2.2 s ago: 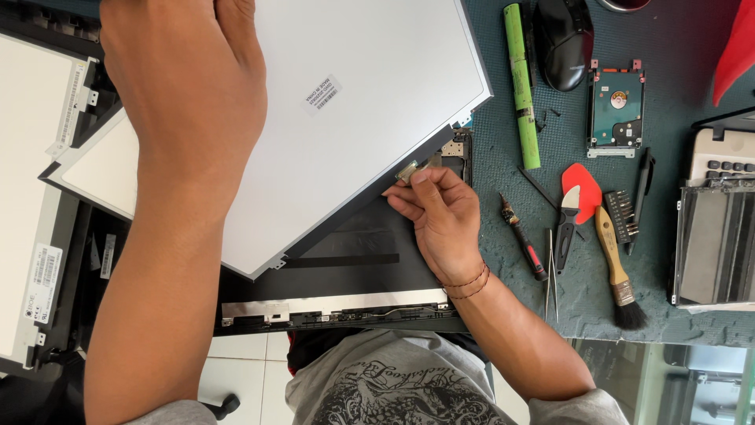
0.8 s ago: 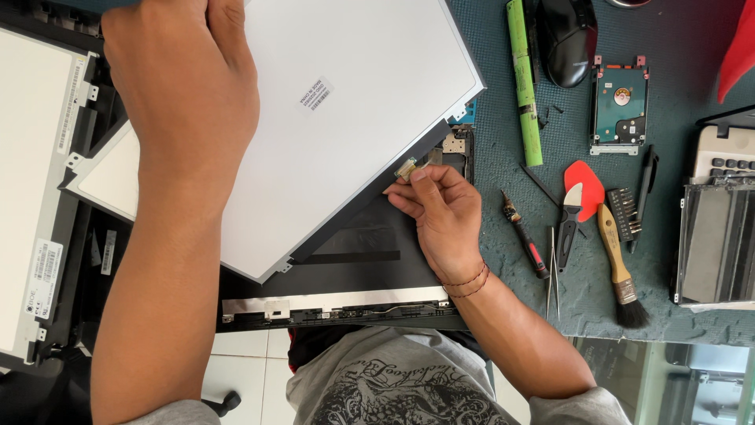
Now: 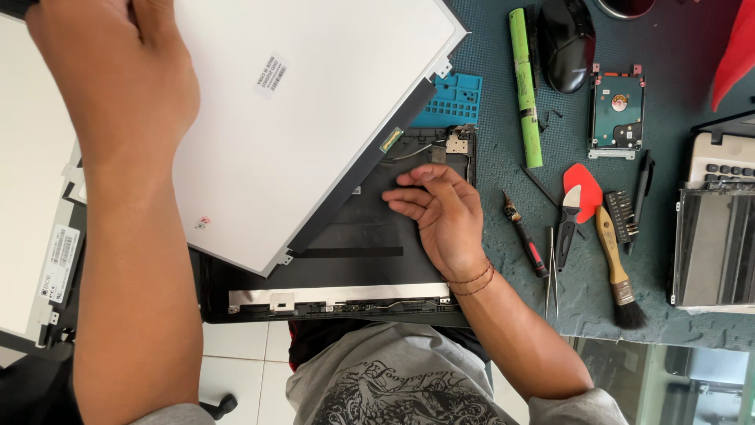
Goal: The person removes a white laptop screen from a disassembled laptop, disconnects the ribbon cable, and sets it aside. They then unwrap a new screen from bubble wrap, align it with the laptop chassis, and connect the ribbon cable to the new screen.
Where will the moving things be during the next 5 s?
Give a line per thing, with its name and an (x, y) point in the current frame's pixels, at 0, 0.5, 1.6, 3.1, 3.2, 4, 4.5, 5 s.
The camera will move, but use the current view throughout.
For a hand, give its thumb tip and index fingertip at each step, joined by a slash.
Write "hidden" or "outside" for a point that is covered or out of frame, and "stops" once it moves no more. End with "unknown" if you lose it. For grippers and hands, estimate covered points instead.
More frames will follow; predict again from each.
white laptop screen panel: (257, 68) (266, 88) (295, 131) (336, 101) (343, 89) (329, 111) (160, 135) (100, 132)
left hand: outside/(106, 43) outside/(117, 60) outside/(216, 59) (348, 118)/(315, 51) (264, 109)/(230, 21) (116, 173)/(101, 168) (1, 293)/outside outside
right hand: (428, 181)/(417, 184) (456, 180)/(475, 154) (487, 181)/(503, 137) (491, 116)/(502, 84) (491, 115)/(503, 86) (495, 121)/(517, 83) (486, 171)/(491, 155) (463, 198)/(482, 205)

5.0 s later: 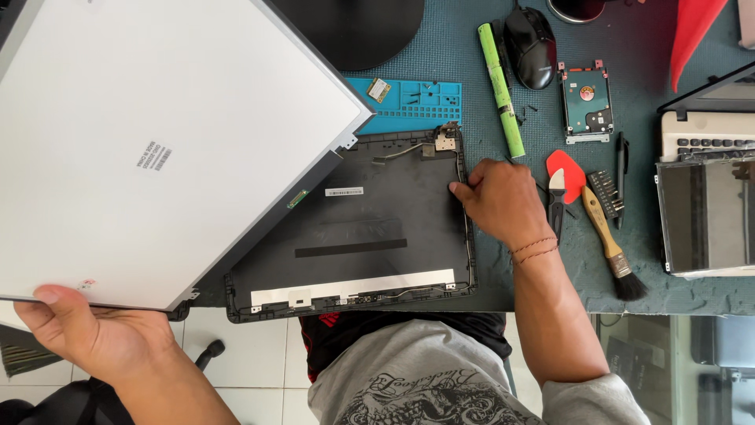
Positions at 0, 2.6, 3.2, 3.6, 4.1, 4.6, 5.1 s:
white laptop screen panel: (142, 151) (217, 113) (390, 223) (539, 119) (440, 333) (435, 330) (430, 313)
black laptop lid cover: (348, 223) (374, 207) (344, 241) (344, 241) (377, 185) (378, 173) (378, 173)
left hand: (46, 291)/(21, 268) (92, 261)/(85, 251) (388, 371)/(393, 380) (424, 334)/(415, 341) (317, 294)/(313, 274) (251, 298)/(253, 293) (271, 240)/(287, 231)
right hand: (456, 193)/(474, 198) (382, 191)/(375, 179) outside/(468, 226) (694, 246)/(711, 223) (542, 359)/(517, 342) (490, 367)/(479, 361) (491, 359)/(474, 346)

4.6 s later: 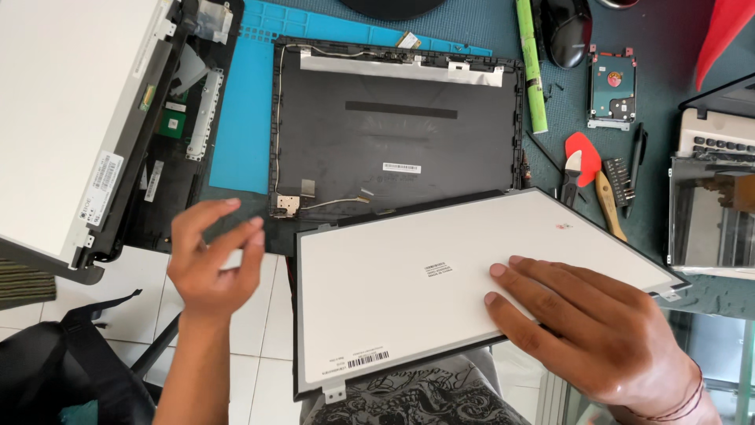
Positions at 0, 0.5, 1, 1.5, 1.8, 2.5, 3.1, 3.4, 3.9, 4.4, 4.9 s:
white laptop screen panel: (454, 277) (450, 261) (449, 287) (446, 264) (457, 236) (419, 247) (426, 279) (422, 270) (416, 292) (446, 291) (389, 272)
display ribbon cable with gold connector: (359, 199) (359, 199) (360, 200) (349, 181) (344, 173) (358, 198) (365, 200) (359, 194) stops
left hand: (258, 234)/(261, 228) (290, 170)/(305, 167) (344, 215)/(327, 206) (342, 193)/(326, 200) (337, 191)/(331, 192) (349, 206)/(346, 210) (346, 201)/(334, 217) (346, 187)/(338, 198) (257, 233)/(298, 194) (287, 220)/(293, 222) (258, 243)/(263, 261)
right hand: (509, 318)/(498, 311) (511, 310)/(494, 297) (499, 386)/(492, 321) (527, 307)/(494, 297) (543, 267)/(504, 264) (471, 315)/(456, 278) (451, 350)/(437, 323) (469, 380)/(441, 319) (481, 396)/(444, 338) (515, 378)/(482, 335) (437, 373)/(409, 313)

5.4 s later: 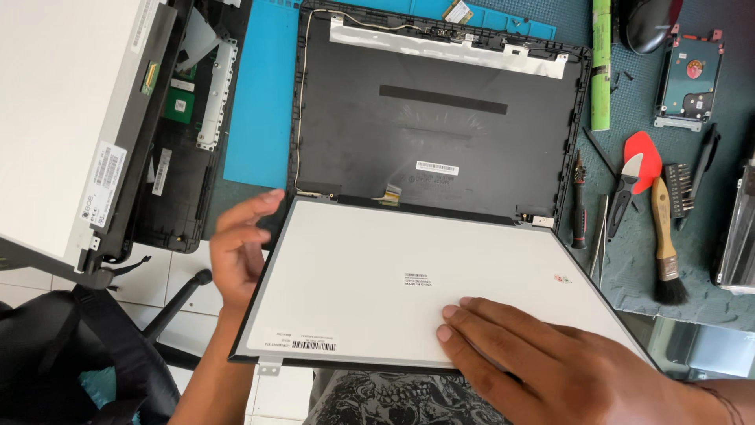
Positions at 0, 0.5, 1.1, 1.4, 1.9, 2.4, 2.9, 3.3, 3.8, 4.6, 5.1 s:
white laptop screen panel: (425, 283) (428, 281) (427, 281) (429, 285) (425, 285) (416, 301) (413, 310) (400, 323) (395, 325) (419, 294) (430, 273)
display ribbon cable with gold connector: (390, 196) (390, 196) (388, 197) (390, 195) (390, 194) (384, 195) (384, 199) (389, 200) (386, 199) (387, 181) (382, 176)
left hand: (293, 266)/(273, 242) (308, 269)/(309, 268) (300, 285)/(307, 266) (303, 280)/(305, 275) (277, 280)/(297, 283) (268, 299)/(275, 296) (267, 304)/(272, 302) (261, 316)/(262, 311) (250, 317)/(255, 315) (264, 297)/(274, 303) (285, 289)/(298, 297)
right hand: outside/(444, 351) (437, 179)/(419, 175) (408, 197)/(401, 207) (399, 199)/(388, 195) (406, 198)/(384, 192) (395, 200)/(377, 182) (401, 208)/(369, 184) (398, 206)/(368, 184) (393, 205)/(376, 187) (398, 186)/(380, 176) (394, 177)/(393, 178)

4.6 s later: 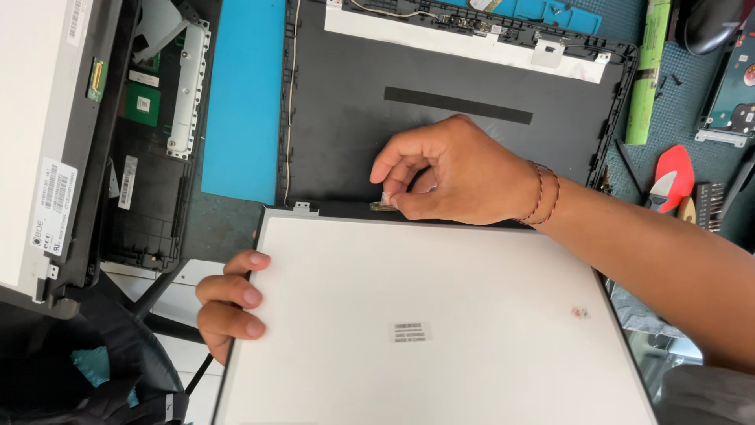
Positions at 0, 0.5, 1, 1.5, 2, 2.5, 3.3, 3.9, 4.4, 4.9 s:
white laptop screen panel: (419, 333) (432, 313) (432, 320) (433, 320) stops
left hand: (246, 339)/(257, 341) (269, 334)/(284, 336) (279, 351)/(291, 346) (282, 348)/(293, 347) (285, 357)/(294, 347) (286, 357)/(295, 347) (286, 348)/(298, 348) (292, 358)/(299, 349) (296, 363)/(300, 347) (298, 362)/(300, 347)
right hand: (400, 207)/(379, 194) (396, 194)/(394, 198) (395, 197)/(395, 205) (390, 198)/(390, 207) (392, 197)/(387, 207) (390, 202)/(385, 211) (397, 209)/(370, 206) (395, 204)/(381, 213) stops

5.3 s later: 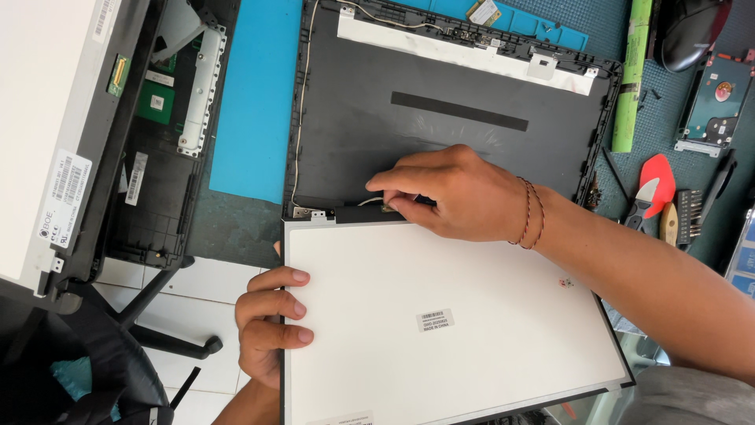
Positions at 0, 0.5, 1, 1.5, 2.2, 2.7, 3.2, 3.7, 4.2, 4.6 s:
right hand: (391, 206)/(372, 196) (393, 205)/(370, 190) (393, 205)/(373, 189) (394, 205)/(375, 189) (394, 204)/(376, 187) (394, 204)/(377, 189) (393, 208)/(378, 192) (397, 211)/(376, 182) (397, 206)/(376, 184) (393, 192)/(367, 165)

